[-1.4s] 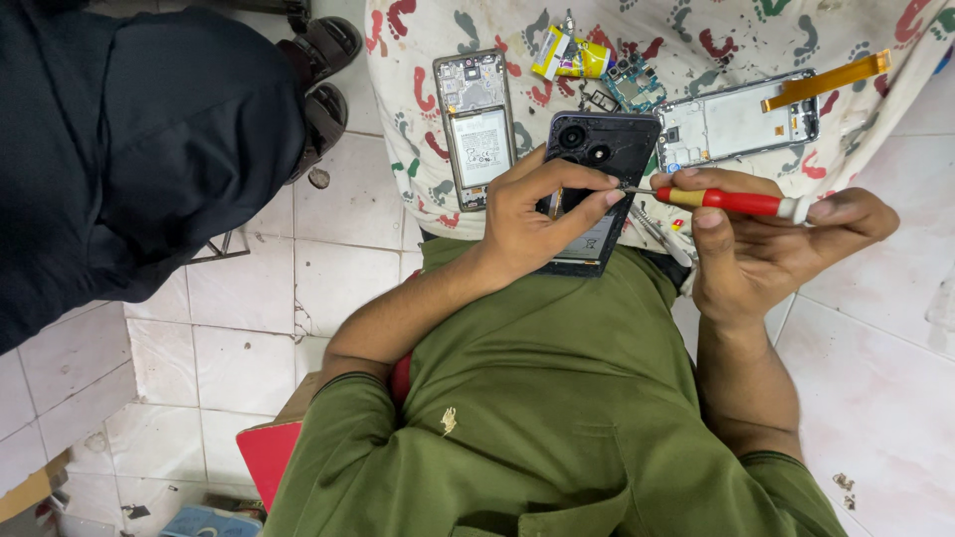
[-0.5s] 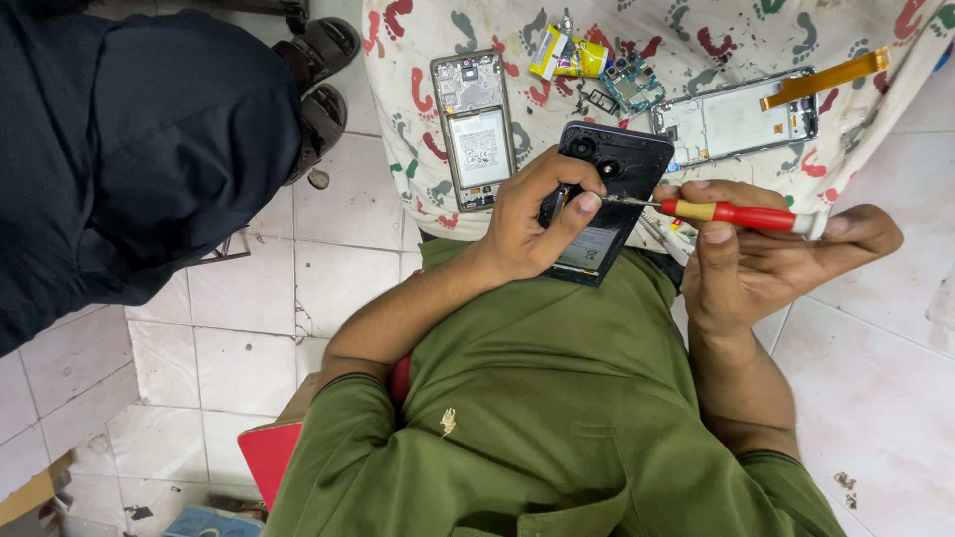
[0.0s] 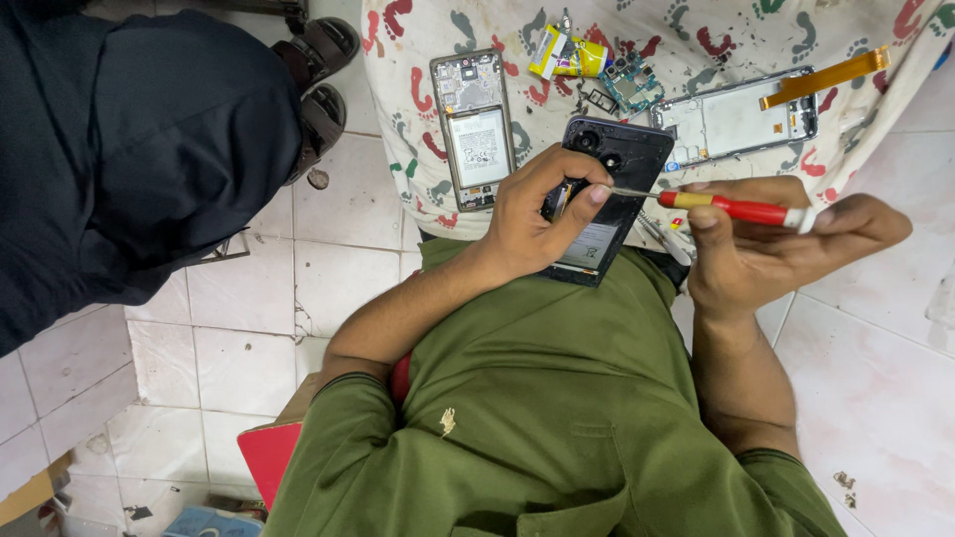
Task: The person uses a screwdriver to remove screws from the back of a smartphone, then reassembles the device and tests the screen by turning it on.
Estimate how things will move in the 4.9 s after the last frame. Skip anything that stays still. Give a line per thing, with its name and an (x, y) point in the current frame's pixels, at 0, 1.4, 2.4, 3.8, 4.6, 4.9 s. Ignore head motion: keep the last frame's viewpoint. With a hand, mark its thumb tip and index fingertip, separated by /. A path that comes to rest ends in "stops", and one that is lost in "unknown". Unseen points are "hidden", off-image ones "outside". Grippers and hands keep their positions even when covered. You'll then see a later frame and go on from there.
dark smartphone with back cover removed: (601, 203) (583, 199) (593, 201) stops
red and yellow precision screwdriver: (718, 206) (639, 186) (659, 192) (650, 178) (705, 166) (700, 173)
left hand: (603, 189)/(600, 178) (570, 178)/(572, 95) (579, 180)/(582, 99) (579, 177)/(584, 95) (595, 186)/(601, 162) (594, 187)/(595, 175)
right hand: (700, 209)/(808, 216) (607, 195)/(704, 205) (619, 189)/(728, 213) (612, 174)/(704, 173) (702, 164)/(789, 163) (694, 171)/(781, 167)

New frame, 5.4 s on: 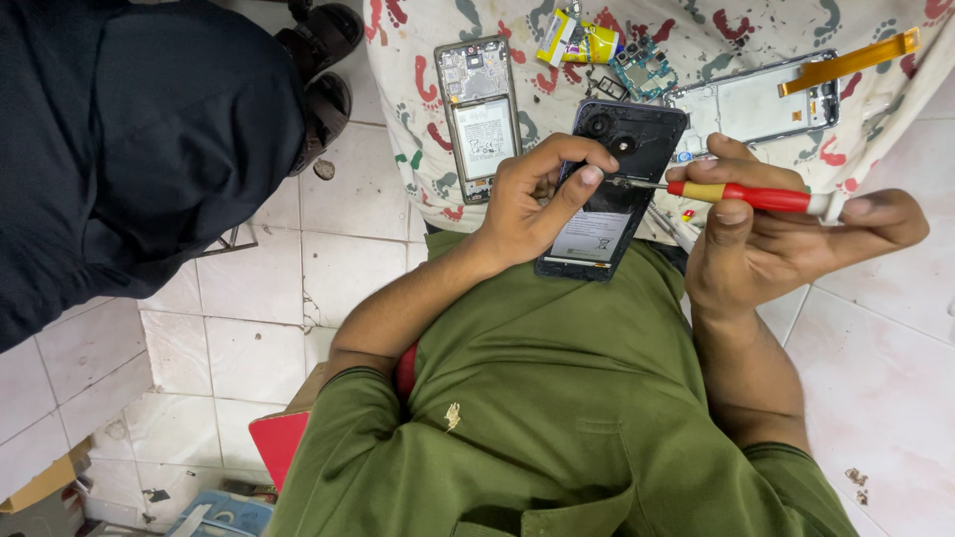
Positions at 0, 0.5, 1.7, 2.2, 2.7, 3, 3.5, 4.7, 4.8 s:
red and yellow precision screwdriver: (731, 194) (725, 198) (710, 185) (718, 183) (685, 190) (660, 198) (654, 197) (647, 208) (655, 214)
left hand: (591, 173)/(604, 166) (593, 174)/(602, 167) (597, 170)/(606, 164) (588, 167)/(592, 85) (573, 175)/(581, 83) (576, 171)/(579, 86) (575, 178)/(580, 92) stops
right hand: (724, 191)/(835, 197) (715, 204)/(717, 178) (690, 189)/(806, 190) (709, 184)/(813, 192) (667, 189)/(744, 186) (627, 196)/(729, 215) (631, 203)/(710, 222) (619, 202)/(696, 228) (605, 212)/(722, 245)

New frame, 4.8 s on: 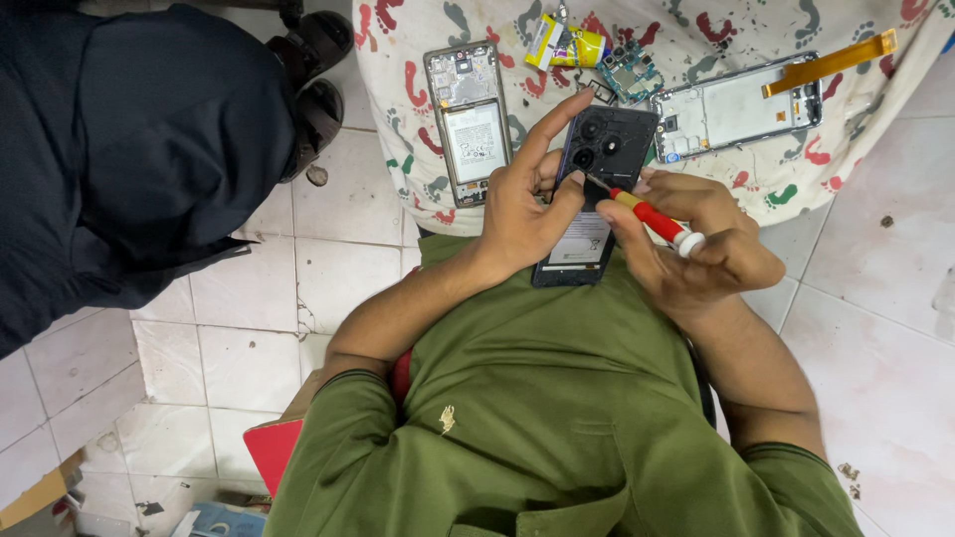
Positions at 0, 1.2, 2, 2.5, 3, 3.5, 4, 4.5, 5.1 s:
dark smartphone with back cover removed: (592, 197) (614, 194) (631, 163) (592, 211) stops
red and yellow precision screwdriver: (648, 213) (698, 201) (882, 276) (771, 217) (745, 197) (733, 226) (739, 242) (723, 258) (718, 245)
left hand: (572, 180)/(575, 94) (586, 200)/(588, 105) (571, 170)/(585, 117) (603, 155)/(598, 104) (631, 215)/(633, 187) (621, 193)/(618, 186) (620, 201)/(614, 189) (618, 194)/(614, 191) (621, 192)/(618, 188)
right hand: (599, 212)/(713, 243) (673, 206)/(749, 187) (889, 298)/(879, 240) (786, 225)/(907, 219) (752, 193)/(843, 185) (727, 232)/(828, 246) (731, 244)/(831, 263) (708, 259)/(775, 266) (693, 238)/(740, 219)

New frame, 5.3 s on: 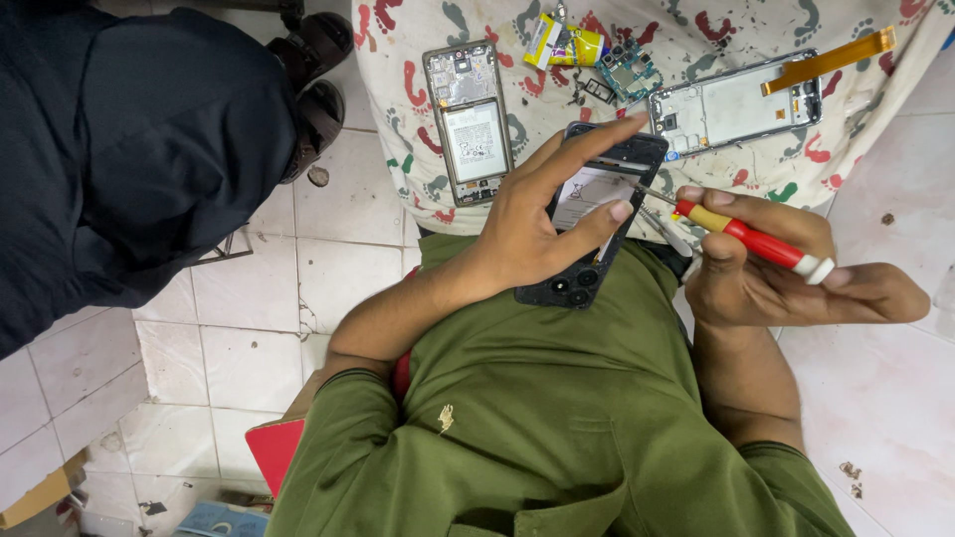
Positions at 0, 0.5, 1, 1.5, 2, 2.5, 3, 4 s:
red and yellow precision screwdriver: (733, 228) (718, 208) (695, 213) (684, 203) (677, 204) (676, 219) (738, 196) (728, 226)
left hand: (617, 207)/(617, 133) (607, 208)/(595, 106) (590, 176)/(602, 113) (583, 163)/(595, 133) (584, 165)/(598, 129) (578, 177)/(590, 148) (604, 206)/(604, 185) (590, 192)/(592, 187)
right hand: (716, 222)/(791, 221) (691, 207)/(760, 191) (684, 211)/(687, 176) (627, 189)/(776, 221) (647, 190)/(749, 219) (621, 218)/(666, 185) (707, 180)/(831, 198) (697, 227)/(880, 228)

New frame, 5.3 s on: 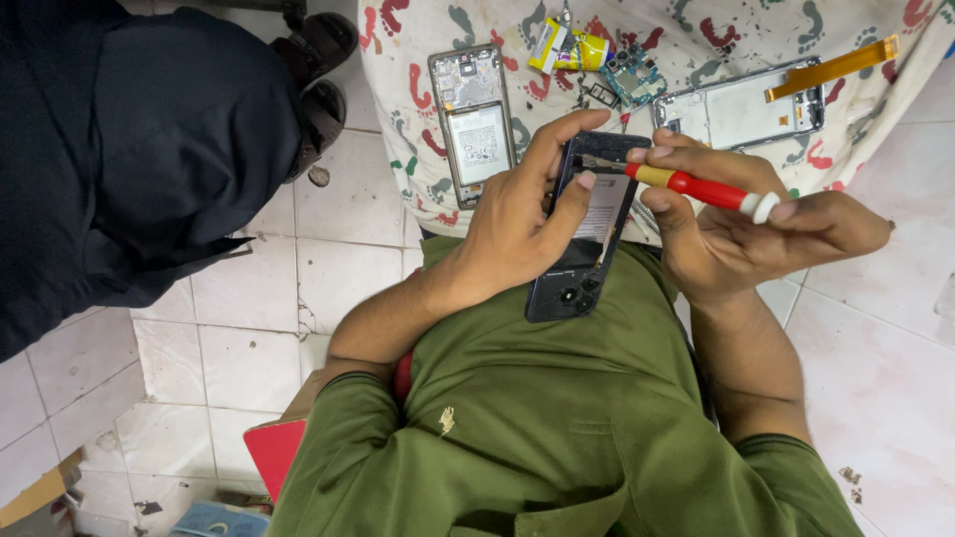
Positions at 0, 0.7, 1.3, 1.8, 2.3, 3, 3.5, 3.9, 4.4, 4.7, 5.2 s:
dark smartphone with back cover removed: (588, 225) (581, 222) (582, 228) (579, 228) (580, 230) (570, 236) (575, 238) (574, 238) (585, 230) stops
red and yellow precision screwdriver: (683, 183) (654, 180) (654, 173) (654, 176) (648, 185) (628, 200) (613, 212) (624, 216) (703, 171) (714, 178) (724, 214)
left hand: (584, 176)/(594, 107) (582, 174)/(589, 105) (567, 165)/(585, 119) (573, 164)/(591, 123) (569, 169)/(588, 121) (560, 174)/(580, 134) (559, 179)/(581, 131) (562, 177)/(584, 137) (595, 190)/(597, 143) (594, 194)/(589, 171) (582, 181)/(595, 170)
right hand: (648, 186)/(757, 174) (641, 186)/(692, 148) (610, 176)/(733, 171) (618, 179)/(736, 172) (618, 190)/(706, 189) (580, 189)/(697, 198) (590, 203)/(662, 228) (588, 205)/(603, 191) (680, 172)/(813, 163) (693, 187)/(807, 184) (705, 215)/(816, 239)

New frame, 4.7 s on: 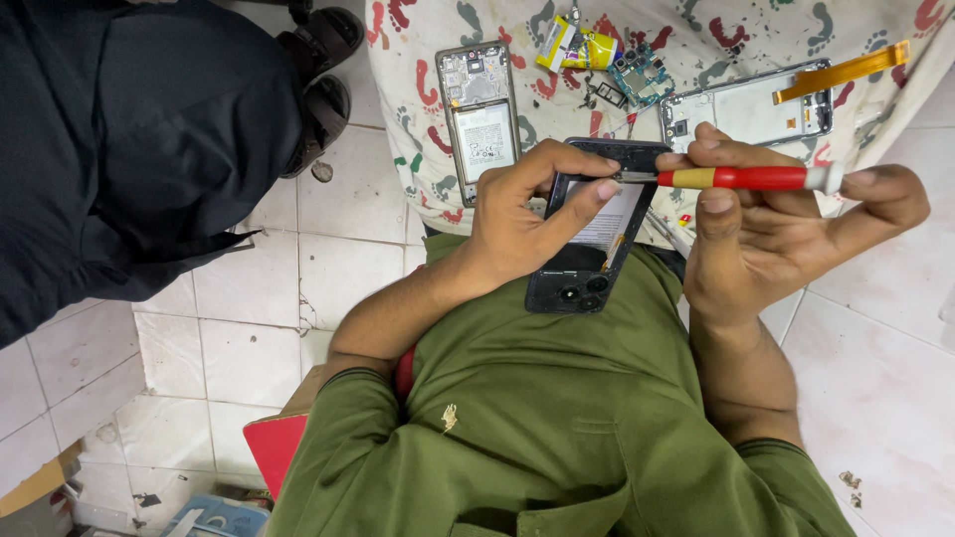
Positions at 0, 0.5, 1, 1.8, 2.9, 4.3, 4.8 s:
dark smartphone with back cover removed: (597, 225) (598, 223) (599, 223) (602, 226) (611, 237) (606, 243) (602, 246)
red and yellow precision screwdriver: (728, 178) (738, 214) (733, 211) (716, 196) (712, 210) (690, 214) (669, 222)
left hand: (606, 191)/(601, 168) (594, 178)/(607, 168) (597, 179)/(608, 169) (608, 195)/(603, 113) (605, 181)/(620, 141) (597, 188)/(614, 147) (598, 187)/(608, 144)
right hand: (707, 187)/(823, 186) (719, 214)/(833, 241) (712, 209)/(811, 243) (685, 186)/(799, 206) (679, 206)/(785, 212) (630, 205)/(692, 187) (635, 217)/(686, 210)

